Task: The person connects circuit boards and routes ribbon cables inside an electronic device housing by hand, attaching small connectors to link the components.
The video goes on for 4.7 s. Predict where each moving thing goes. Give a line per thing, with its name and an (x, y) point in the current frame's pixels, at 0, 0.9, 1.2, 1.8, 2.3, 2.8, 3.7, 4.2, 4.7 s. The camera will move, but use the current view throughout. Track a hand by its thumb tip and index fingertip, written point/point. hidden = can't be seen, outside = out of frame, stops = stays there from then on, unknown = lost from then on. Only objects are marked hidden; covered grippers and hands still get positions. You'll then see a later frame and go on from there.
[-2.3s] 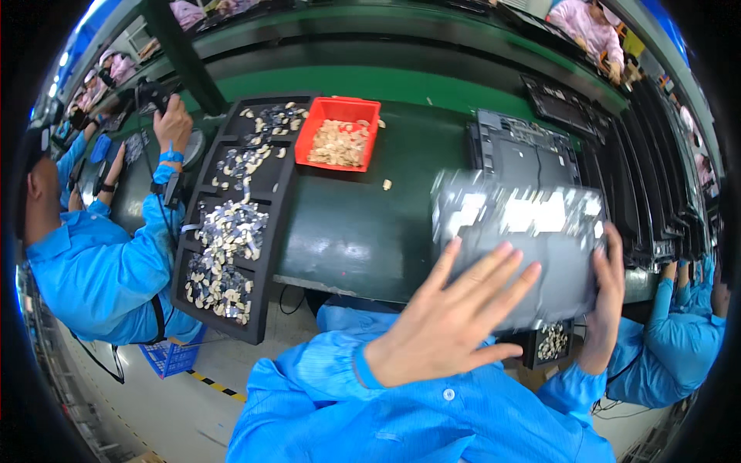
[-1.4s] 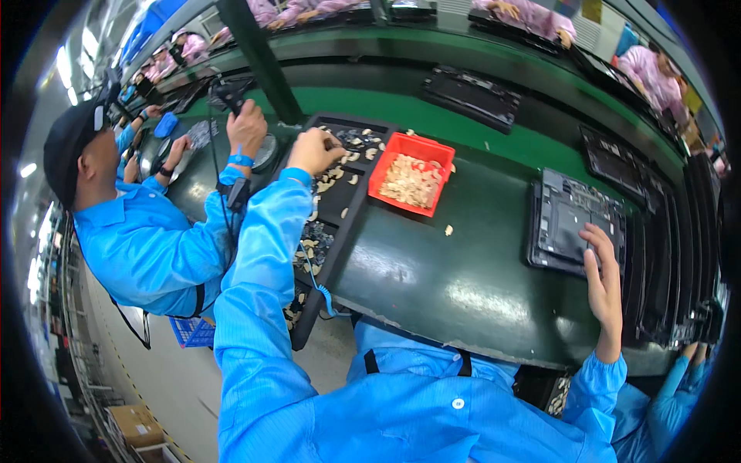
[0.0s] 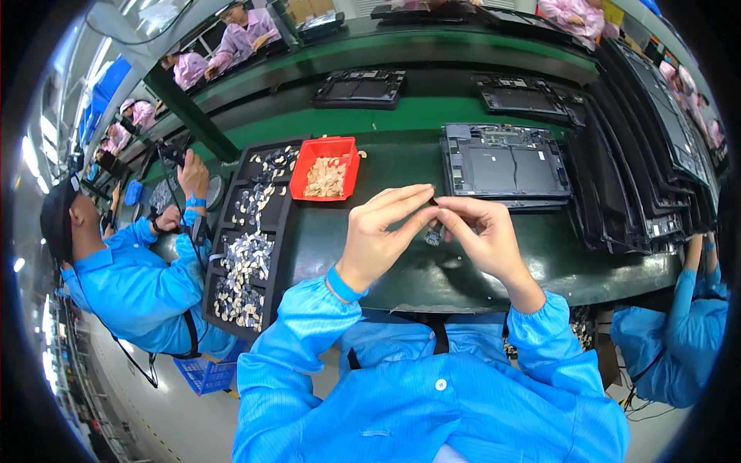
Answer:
dark tablet housing with circuit board: (505, 162) (505, 162) (505, 162) (505, 162) (512, 165) (490, 249) (479, 273) stops
small black ribbon cable: (434, 208) (407, 184) (402, 205) (393, 170) (535, 186) (539, 245) (521, 242) stops
left hand: (430, 213)/(432, 192) (333, 160)/(330, 151) (395, 209)/(395, 191) (376, 172)/(374, 173) (512, 186)/(488, 165) (487, 239)/(475, 197) (493, 260)/(510, 239) stops
right hand: (445, 213)/(435, 199) (418, 199)/(409, 183) (407, 210)/(395, 199) (421, 193)/(405, 173) (530, 188)/(524, 178) (541, 243)/(540, 243) (527, 238)/(527, 242) stops

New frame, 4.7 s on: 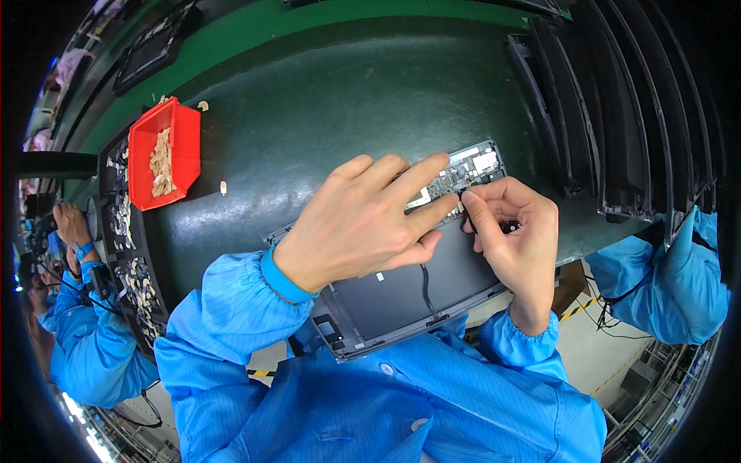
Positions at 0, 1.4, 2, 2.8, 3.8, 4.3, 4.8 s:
dark tablet housing with circuit board: (399, 252) (422, 250) (419, 245) (416, 244) (393, 238) (343, 102) (172, 5)
small black ribbon cable: (461, 197) (495, 211) (500, 214) (488, 210) hidden hidden hidden
left hand: (419, 230)/(444, 201) (478, 233)/(493, 216) (485, 230)/(495, 216) (487, 234)/(497, 221) (474, 295)/(499, 240) (292, 203)/(215, 108) (357, 132)/(357, 124)
right hand: (469, 197)/(468, 201) (534, 196)/(527, 188) (516, 195)/(509, 191) (509, 201)/(499, 201) (510, 199)/(508, 198) (531, 75)/(518, 52) outside

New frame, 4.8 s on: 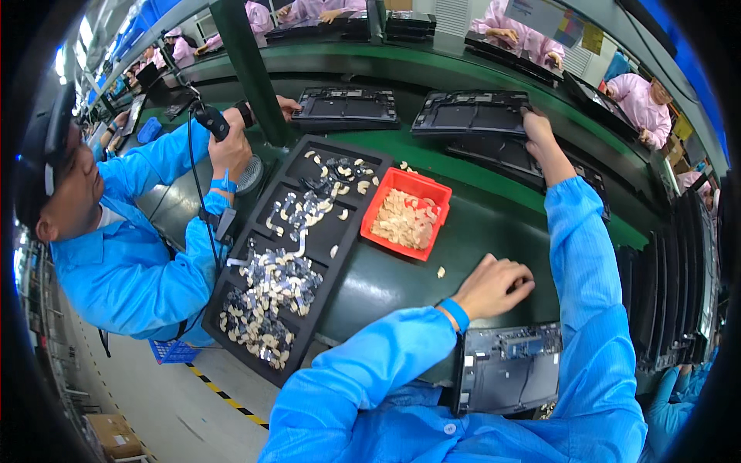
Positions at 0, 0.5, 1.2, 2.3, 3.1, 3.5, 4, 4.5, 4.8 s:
dark tablet housing with circuit board: (470, 113) (331, 103) stops
dark tablet housing with circuit board: (492, 150) (486, 140) (471, 159) (522, 255) stops
small black ribbon cable: hidden hidden hidden (319, 180) (498, 269) (484, 254) (466, 247) (468, 210) (470, 219)
left hand: (528, 285)/(525, 280) (533, 287)/(528, 289) (534, 284)/(528, 285) (314, 182)/(317, 179) (486, 269)/(489, 257) (474, 259)/(482, 247) (464, 233)/(463, 227) (448, 201)/(450, 194) (454, 195)/(457, 200)
right hand: (515, 103)/(514, 102) (475, 105)/(480, 105) (476, 127)/(488, 127) (547, 202)/(547, 198) (492, 261)/(473, 249) (486, 263)/(468, 253) (471, 256)/(452, 248) (471, 228)/(457, 211) (471, 236)/(458, 228)

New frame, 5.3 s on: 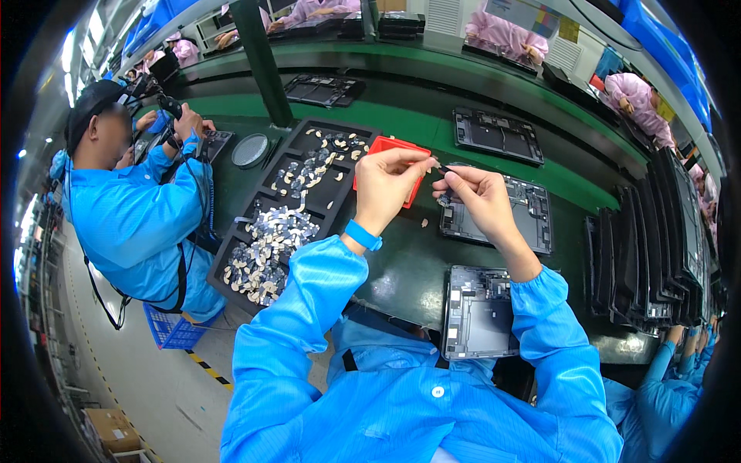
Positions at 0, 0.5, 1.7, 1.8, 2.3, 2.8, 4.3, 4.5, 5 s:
dark tablet housing with circuit board: (496, 210) (496, 210) (490, 242) (490, 240) (492, 238) (489, 236) (399, 93) stops
dark tablet housing with circuit board: (498, 135) (498, 135) (498, 135) (498, 135) (498, 135) (498, 135) (443, 123) (470, 113) (539, 199)
small black ribbon cable: (442, 170) (435, 172) (533, 218) (527, 215) (562, 240) (544, 248) (543, 240) (543, 241) (573, 242)
left hand: (432, 165)/(429, 155) (425, 160)/(427, 160) (501, 229)/(510, 203) (501, 230)/(512, 206) (507, 230)/(523, 217) (454, 261)/(432, 236) (404, 124)/(371, 113) (427, 108)/(415, 117) (502, 187)/(496, 194)
right hand: (447, 178)/(436, 170) (443, 179)/(432, 168) (535, 212)/(533, 212) (532, 209)/(529, 211) (563, 233)/(560, 233) (550, 240)/(546, 240) (548, 241)/(545, 241) (547, 240)/(544, 239) (575, 240)/(571, 238)

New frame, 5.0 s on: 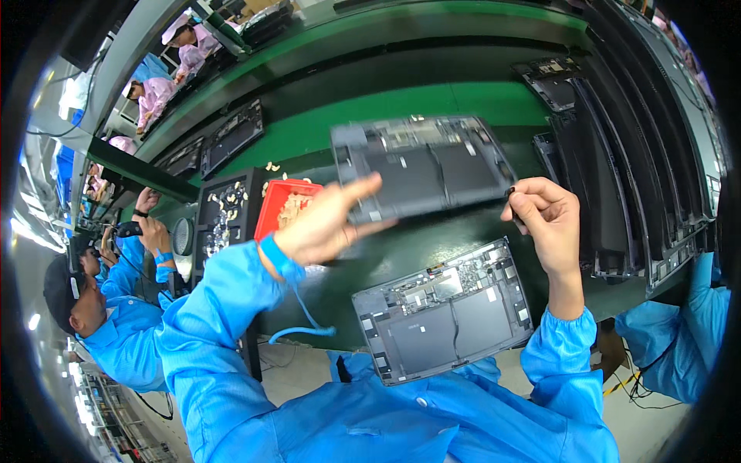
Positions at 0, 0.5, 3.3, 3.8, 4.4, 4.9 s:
dark tablet housing with circuit board: (423, 168) (444, 205) (435, 208) stops
small black ribbon cable: (511, 194) (489, 159) (469, 155) stops
left hand: (373, 172)/(384, 174) (458, 208)/(460, 188) (457, 172)/(454, 152) stops
right hand: (511, 193)/(507, 189) (491, 150)/(492, 151) (471, 149)/(475, 156) (473, 148)/(476, 153) unknown

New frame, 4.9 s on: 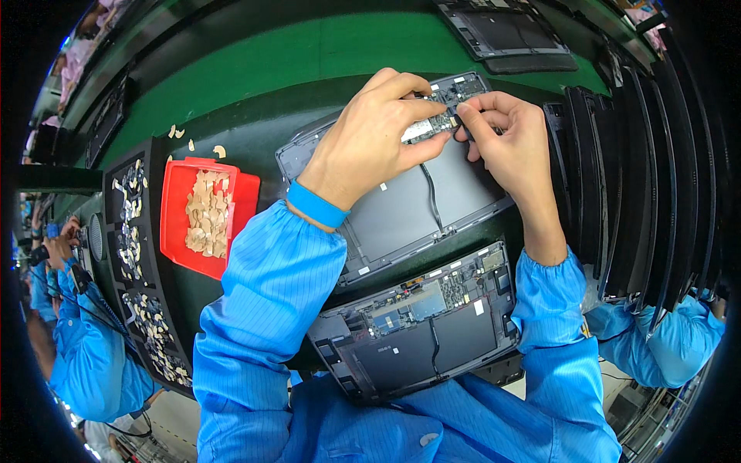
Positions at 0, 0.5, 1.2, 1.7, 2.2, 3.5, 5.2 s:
dark tablet housing with circuit board: (398, 182) (399, 181) (399, 181) (399, 180) (399, 180) (411, 158) (414, 156)
small black ribbon cable: (456, 117) (455, 118) (457, 119) (455, 118) (454, 118) (496, 127) (495, 135)
left hand: (438, 137)/(440, 108) (440, 136)/(440, 108) (440, 138)/(445, 111) (440, 138)/(442, 107) (440, 139)/(442, 112) (483, 141)/(489, 121) (489, 145)/(492, 134)
right hand: (462, 108)/(462, 113) (461, 108)/(461, 112) (462, 109)/(460, 113) (463, 109)/(461, 114) (461, 110)/(460, 114) (518, 94)/(509, 95) (516, 94)/(498, 101)

